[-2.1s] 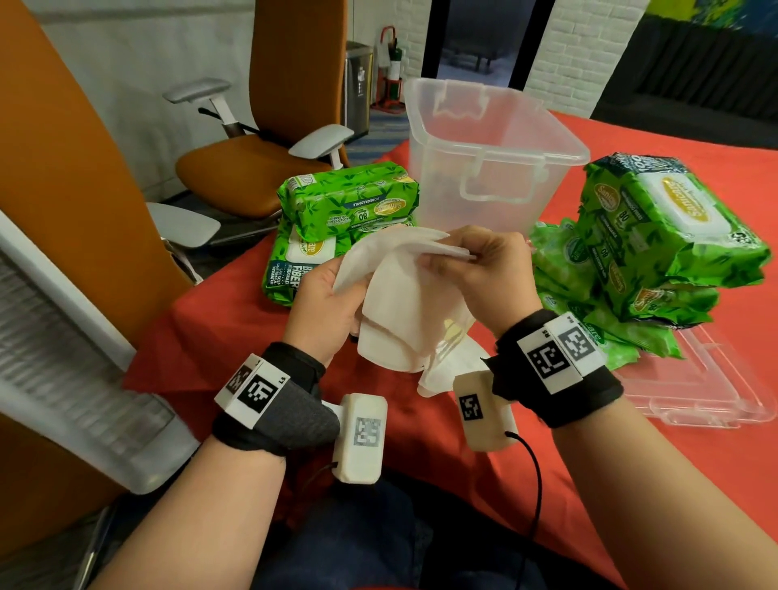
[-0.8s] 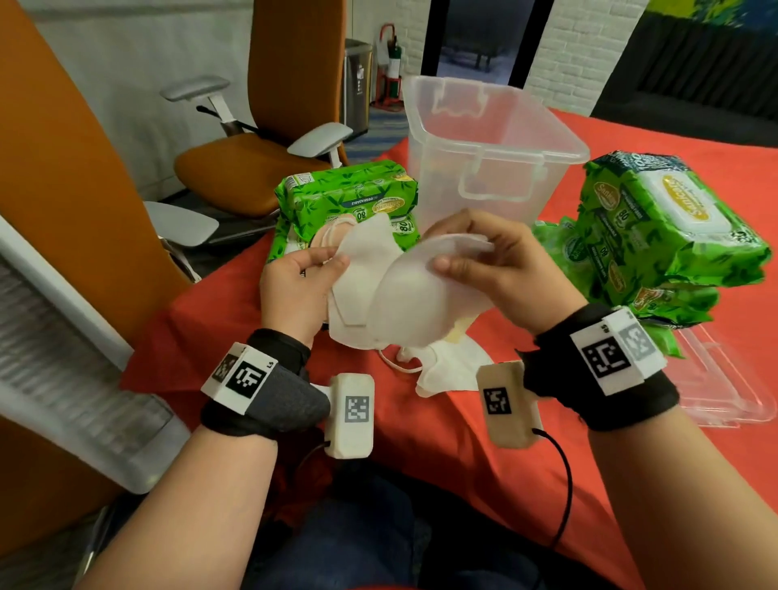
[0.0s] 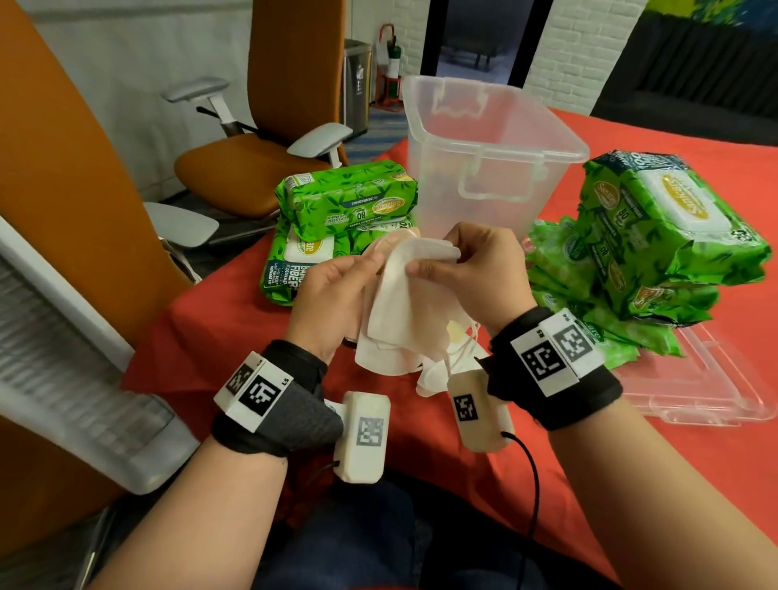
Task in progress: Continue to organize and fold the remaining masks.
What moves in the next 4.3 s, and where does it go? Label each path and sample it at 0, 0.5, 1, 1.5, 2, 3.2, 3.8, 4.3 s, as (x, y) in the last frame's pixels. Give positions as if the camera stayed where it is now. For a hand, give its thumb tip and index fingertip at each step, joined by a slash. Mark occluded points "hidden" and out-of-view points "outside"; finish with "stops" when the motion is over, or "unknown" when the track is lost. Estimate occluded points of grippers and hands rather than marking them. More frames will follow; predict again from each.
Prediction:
stack of folded face masks: (404, 299) (374, 276) (364, 262) (354, 252) (386, 282) (404, 293) (404, 291) (394, 282)
left hand: (385, 258)/(390, 276) (358, 256)/(358, 255) (340, 247)/(345, 245) (329, 250)/(333, 247) (355, 261)/(349, 250) (405, 267)/(387, 256) (397, 285)/(391, 262) (392, 279)/(373, 232)
right hand: (402, 264)/(443, 268) (388, 329)/(393, 283) (381, 328)/(387, 319) (393, 308)/(406, 307) (423, 276)/(446, 238) (431, 276)/(443, 195) (416, 262)/(431, 215) (415, 258)/(432, 255)

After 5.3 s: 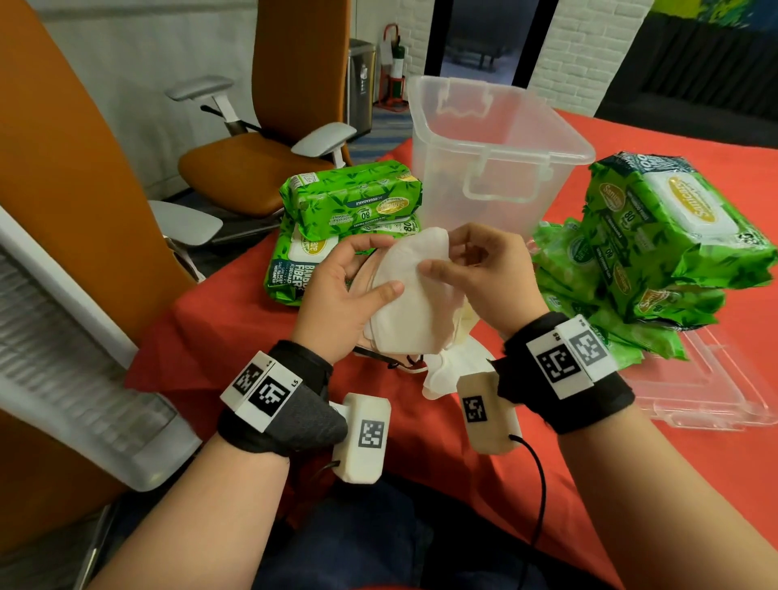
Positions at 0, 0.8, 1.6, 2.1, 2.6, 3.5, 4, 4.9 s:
stack of folded face masks: (408, 292) (412, 291) (416, 279) (418, 293) (374, 267) (354, 290) (376, 298) (375, 306)
tan face mask with black loops: (451, 326) (451, 326) (451, 326) (451, 326) (451, 326) (424, 282) (394, 254) (401, 272)
left hand: (406, 287)/(392, 245) (400, 276)/(404, 246) (360, 223)/(368, 238) (405, 296)/(416, 249) (356, 259)/(357, 236) (340, 280)/(350, 266) (385, 237)/(392, 257) (368, 273)/(382, 266)
right hand: (415, 264)/(438, 257) (426, 253)/(443, 249) (431, 244)/(427, 237) (423, 271)/(431, 240) (424, 305)/(427, 270) (443, 305)/(448, 301) (393, 258)/(400, 261) (429, 241)/(448, 237)

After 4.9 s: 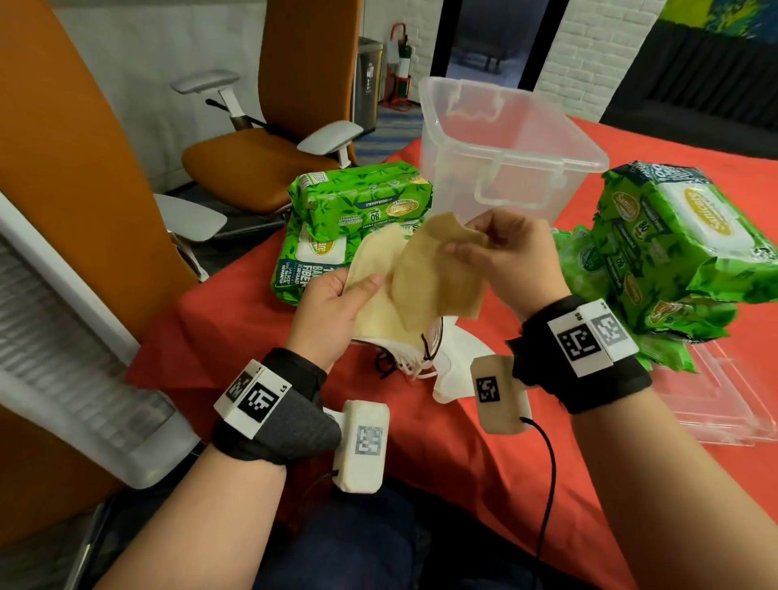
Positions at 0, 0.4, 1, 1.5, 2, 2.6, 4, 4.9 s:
stack of folded face masks: (384, 310) (394, 311) (400, 312) (402, 312) (396, 305) (397, 297) (342, 279) (333, 287)
tan face mask with black loops: (413, 277) (397, 286) (411, 302) (409, 303) (398, 296) (397, 291) (342, 273) (333, 281)
white face mask: (457, 361) (457, 361) (457, 361) (457, 361) (457, 361) (457, 361) (457, 361) (421, 323)
left hand: (379, 277)/(393, 270) (380, 274)/(391, 257) (397, 288)/(405, 272) (411, 299)/(404, 246) (394, 290)/(397, 268) (384, 290)/(392, 237) (329, 272)/(335, 246) (317, 281)/(328, 257)
right hand: (442, 247)/(462, 243) (407, 270)/(413, 262) (417, 260)/(435, 252) (411, 257)/(420, 224) (406, 267)/(425, 273) (410, 263)/(427, 228) (456, 360)/(465, 318) (420, 311)/(426, 293)

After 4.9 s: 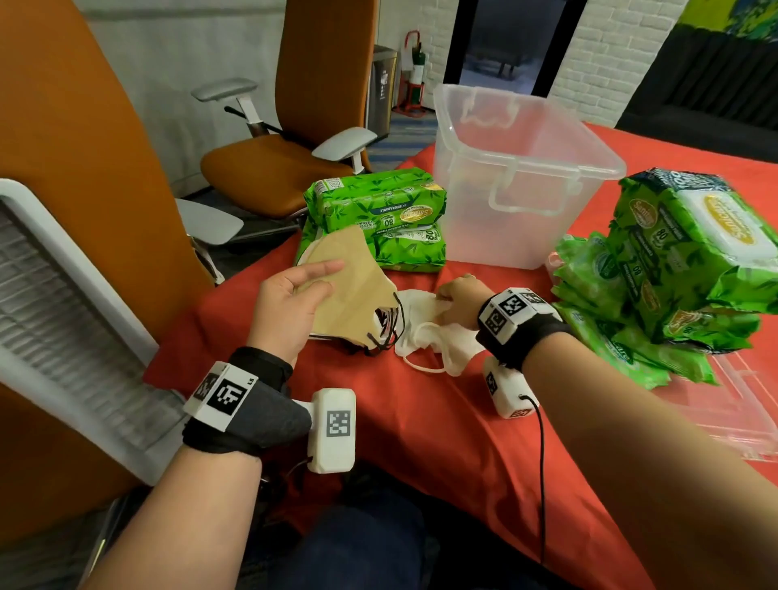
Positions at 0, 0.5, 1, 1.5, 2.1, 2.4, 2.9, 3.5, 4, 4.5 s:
stack of folded face masks: (348, 292) (370, 293) (383, 292) (368, 268) (406, 281) (412, 282) (425, 305) (452, 309) (473, 300) (500, 317)
tan face mask with black loops: (348, 286) (370, 287) (388, 245) (357, 236) (401, 246) (412, 241) (431, 251) hidden hidden hidden
white face mask: (435, 328) (488, 230) (427, 295) (466, 323) (485, 328) (489, 342) (481, 343) (528, 357) (562, 359) (724, 471)
left hand: (332, 286)/(343, 262) (357, 277)/(368, 258) (393, 261)/(388, 296) (370, 249)/(370, 281) (407, 284)/(417, 276) (396, 272)/(417, 273) (406, 268)/(435, 279) (430, 305)/(446, 257) (453, 260)/(426, 229) (471, 313)/(499, 281)
right hand: (432, 317)/(439, 298) (471, 236)/(475, 229) (397, 339)/(397, 327) (450, 299)/(437, 251) (461, 287)/(481, 253) (443, 307)/(460, 222) (435, 282)/(464, 280) (455, 270)/(474, 245) (494, 254)/(490, 259) (515, 378)/(500, 302)

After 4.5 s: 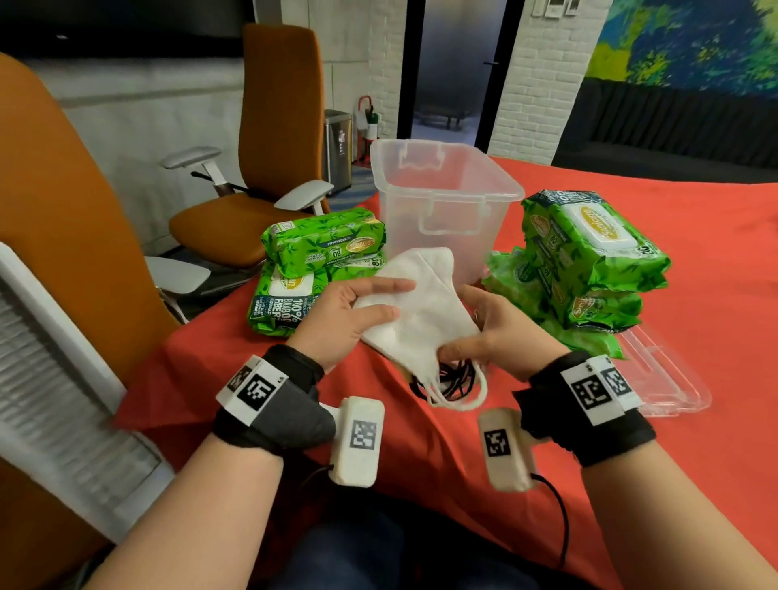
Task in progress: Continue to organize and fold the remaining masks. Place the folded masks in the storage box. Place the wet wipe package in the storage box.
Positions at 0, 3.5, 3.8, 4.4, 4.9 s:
stack of folded face masks: (419, 311) (424, 133) (355, 90) (240, 164) (210, 181)
white face mask: (419, 309) (422, 118) (353, 70) (236, 144) (203, 159)
small clear plastic tray: hidden (429, 145) (356, 100) (249, 173) (220, 190)
left hand: (397, 312)/(411, 282) (297, 160)/(302, 164) (295, 89)/(311, 112) (228, 161)/(225, 148) (194, 170)/(188, 172)
right hand: (436, 359)/(422, 302) (463, 131)/(468, 144) (417, 105)/(409, 113) (330, 200)/(324, 205) (320, 262)/(298, 225)

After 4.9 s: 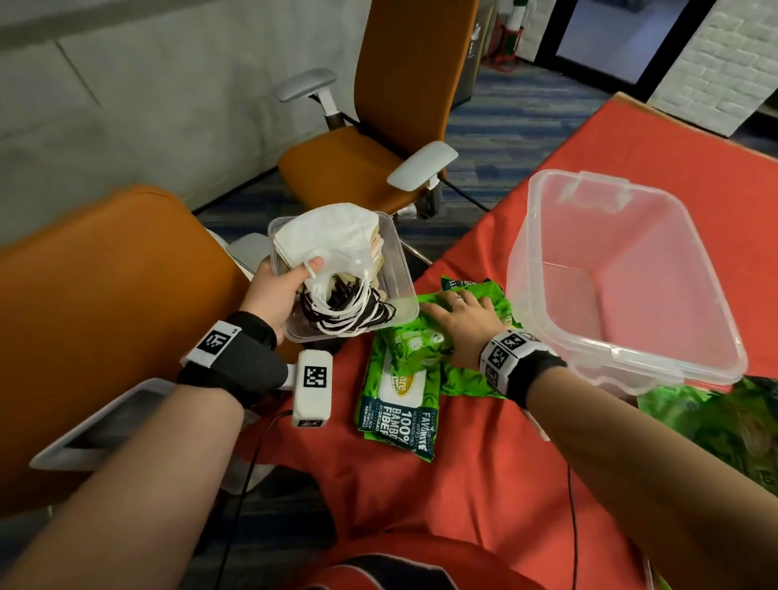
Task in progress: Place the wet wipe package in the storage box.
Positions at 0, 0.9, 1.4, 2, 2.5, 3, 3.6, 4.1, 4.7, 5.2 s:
stack of folded face masks: (336, 264) (307, 251) (322, 234) (412, 224) (442, 236) (429, 239) (334, 276) (325, 309) (321, 299) (332, 268)
white face mask: (331, 236) (299, 220) (314, 204) (409, 195) (438, 209) (427, 212) (329, 246) (321, 279) (316, 267) (325, 236)
small clear plastic tray: (344, 276) (316, 264) (331, 249) (419, 237) (448, 246) (432, 248) (344, 288) (333, 321) (331, 311) (343, 281)
green wet wipe pack: (445, 328) (437, 348) (442, 333) (628, 205) (577, 236) (578, 247) stops
green wet wipe pack: (400, 395) (400, 395) (400, 395) (400, 395) (400, 395) (400, 395) (400, 395) (392, 393) (382, 386) (507, 219)
left hand: (320, 259)/(313, 246) (294, 246)/(279, 234) (305, 229)/(287, 222) (396, 218)/(386, 207) (438, 225)/(425, 209) (420, 228)/(415, 215) (321, 271)/(311, 253) (310, 303)/(297, 283) (308, 289)/(289, 271) (320, 260)/(306, 248)
right hand: (436, 358)/(419, 300) (436, 304)/(448, 295) (437, 334)/(467, 297) (614, 221)/(652, 187) (585, 248)/(572, 226) (563, 245)/(562, 201) (426, 350)/(449, 360) (371, 384)/(428, 365) (362, 381)/(393, 378) (482, 236)/(500, 222)

